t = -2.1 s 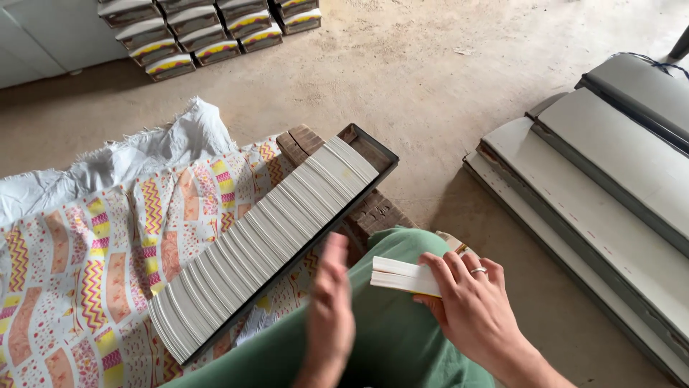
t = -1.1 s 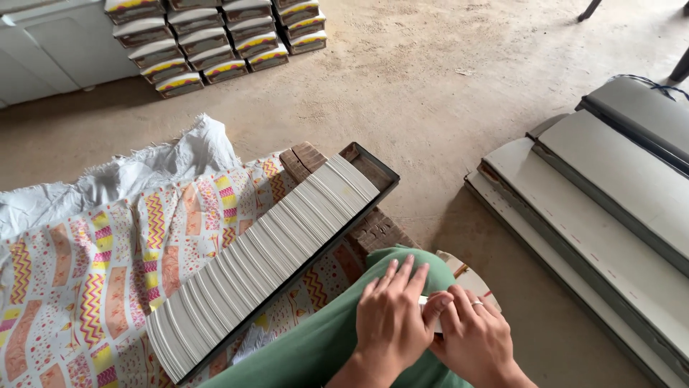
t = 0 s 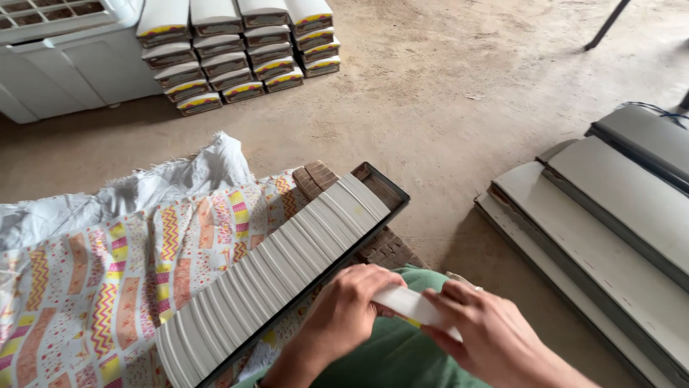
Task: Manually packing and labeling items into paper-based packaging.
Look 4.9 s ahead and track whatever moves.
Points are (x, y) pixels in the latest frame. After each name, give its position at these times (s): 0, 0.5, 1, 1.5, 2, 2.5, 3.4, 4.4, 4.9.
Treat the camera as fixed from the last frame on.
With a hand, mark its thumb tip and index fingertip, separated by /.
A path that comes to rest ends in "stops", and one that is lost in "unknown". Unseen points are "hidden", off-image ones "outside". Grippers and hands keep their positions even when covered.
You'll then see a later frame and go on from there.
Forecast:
stack of yellow-printed paper blanks: (417, 307) (379, 173) (364, 181) (368, 179) (368, 182) (369, 184) hidden hidden hidden
left hand: (377, 299)/(397, 283) (282, 326)/(266, 299) (285, 320)/(269, 295) (291, 330)/(282, 304) (293, 336)/(293, 320) (300, 325)/(299, 304) (379, 205)/(354, 175) (392, 188)/(368, 154) (373, 188)/(356, 164)
right hand: (433, 331)/(421, 293) (382, 175)/(388, 172) (366, 185)/(374, 178) (369, 184)/(374, 172) (366, 187)/(371, 179) (390, 176)/(377, 158) (383, 176)/(379, 177) (388, 175)/(384, 175) (381, 179)/(375, 180)

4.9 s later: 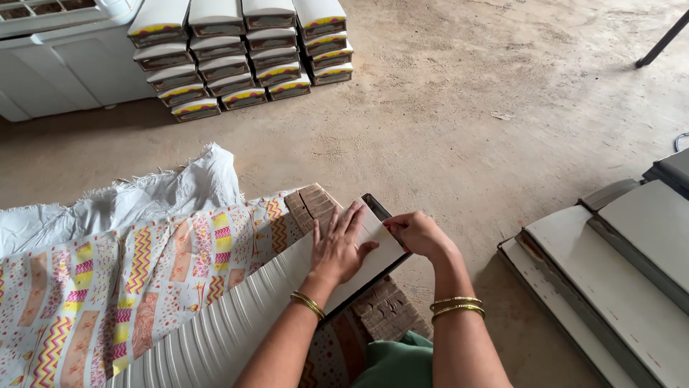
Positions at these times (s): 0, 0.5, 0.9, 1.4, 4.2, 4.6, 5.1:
left hand: (379, 241)/(361, 204) (361, 215)/(351, 192) (383, 240)/(361, 202) (381, 269)/(353, 220) outside outside outside
right hand: (391, 226)/(383, 224) (389, 221)/(372, 214) (383, 212)/(370, 204) (385, 214)/(370, 205) (205, 369)/(186, 355) outside outside

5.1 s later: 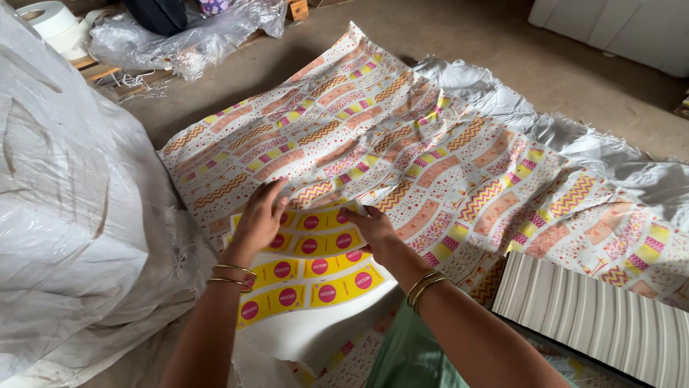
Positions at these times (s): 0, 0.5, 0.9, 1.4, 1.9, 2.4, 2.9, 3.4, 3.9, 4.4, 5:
stack of yellow-printed paper blanks: (326, 231) (318, 214) (321, 221) (310, 217) (341, 199) (510, 295) (583, 384) outside outside outside outside
left hand: (294, 208)/(291, 182) (288, 214)/(283, 201) (283, 212)/(280, 206) (282, 220)/(279, 206) (275, 219)/(274, 205) (282, 215)/(282, 197) (559, 342)/(561, 321) (611, 377)/(598, 375) outside/(594, 378) (603, 380)/(585, 367) outside
right hand: (342, 210)/(351, 211) (320, 224)/(323, 203) (323, 221)/(334, 210) (312, 226)/(315, 218) (351, 195)/(354, 186) (524, 292)/(521, 284) outside/(600, 374) outside outside outside outside

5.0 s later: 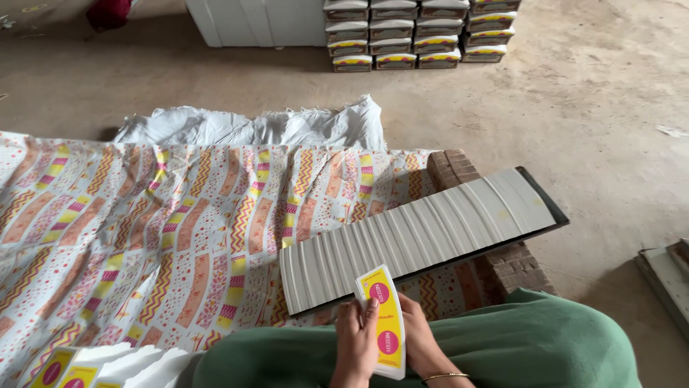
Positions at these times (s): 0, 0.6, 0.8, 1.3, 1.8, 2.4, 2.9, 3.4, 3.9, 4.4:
stack of yellow-printed paper blanks: (384, 321) (552, 340) (560, 351) (582, 358) (621, 358) (628, 373) (601, 369) (621, 376) (583, 358) (606, 375)
left hand: (371, 304)/(368, 311) (487, 358)/(474, 299) outside/(557, 333) (502, 342)/(498, 302) (631, 339)/(603, 284) (627, 339)/(606, 292) (624, 332)/(590, 277) outside/(624, 318) (522, 295)/(562, 266) (655, 367)/(617, 303)
right hand: (391, 295)/(377, 300) (546, 366)/(550, 309) (569, 382)/(565, 328) (581, 379)/(597, 329) (595, 383)/(600, 334) outside outside/(620, 354) outside/(634, 345) (587, 383)/(606, 342) (580, 386)/(605, 354)

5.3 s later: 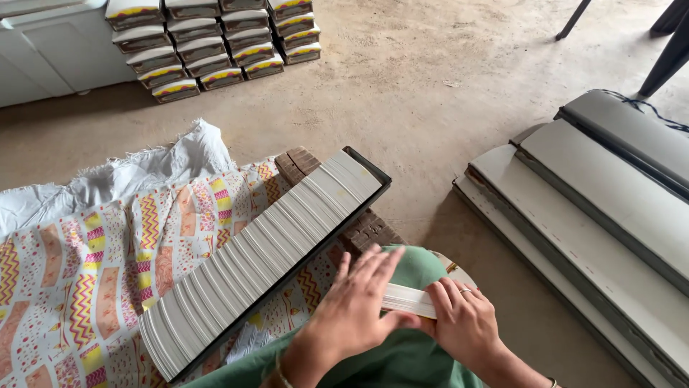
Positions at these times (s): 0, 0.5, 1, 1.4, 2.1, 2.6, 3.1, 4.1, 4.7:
stack of yellow-printed paper blanks: (412, 302) (408, 276) (371, 148) (366, 147) (361, 149) (363, 151) (364, 153) (360, 155) (359, 156)
left hand: (412, 312)/(400, 252) (382, 269)/(389, 247) (354, 143)/(365, 130) (353, 137)/(365, 128) (350, 140)/(362, 131) (346, 148)/(363, 140) (349, 151)/(361, 142) (348, 154)/(352, 144) (353, 162)/(366, 141)
right hand: (406, 315)/(433, 291) (416, 295)/(412, 259) (374, 158)/(380, 142) (371, 157)/(379, 143) (367, 160)/(376, 147) (366, 161)/(374, 146) (366, 161)/(371, 154) (367, 166)/(373, 154) (366, 170)/(372, 160)

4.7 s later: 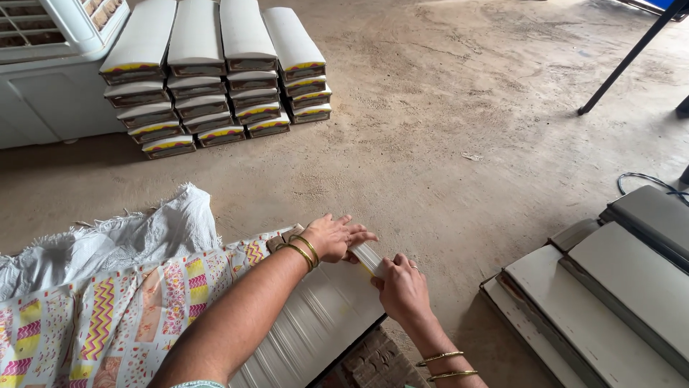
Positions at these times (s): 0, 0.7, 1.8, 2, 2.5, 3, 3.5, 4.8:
stack of yellow-printed paper blanks: (367, 259) (373, 256) (366, 256) (368, 261) (364, 265) (374, 278) (373, 279) hidden
left hand: (360, 266)/(376, 236) (378, 282)/(355, 237) (379, 289)/(357, 255) (370, 283)/(344, 246) (360, 279)/(328, 258) (353, 260)/(341, 268) (348, 262)/(341, 260) (408, 326)/(405, 290)
right hand: (376, 280)/(384, 265) (371, 267)/(380, 251) (376, 260)/(380, 257) (375, 255)/(378, 254) (359, 253)/(371, 262) (368, 257)/(373, 269) (376, 273)/(381, 278) outside/(403, 331)

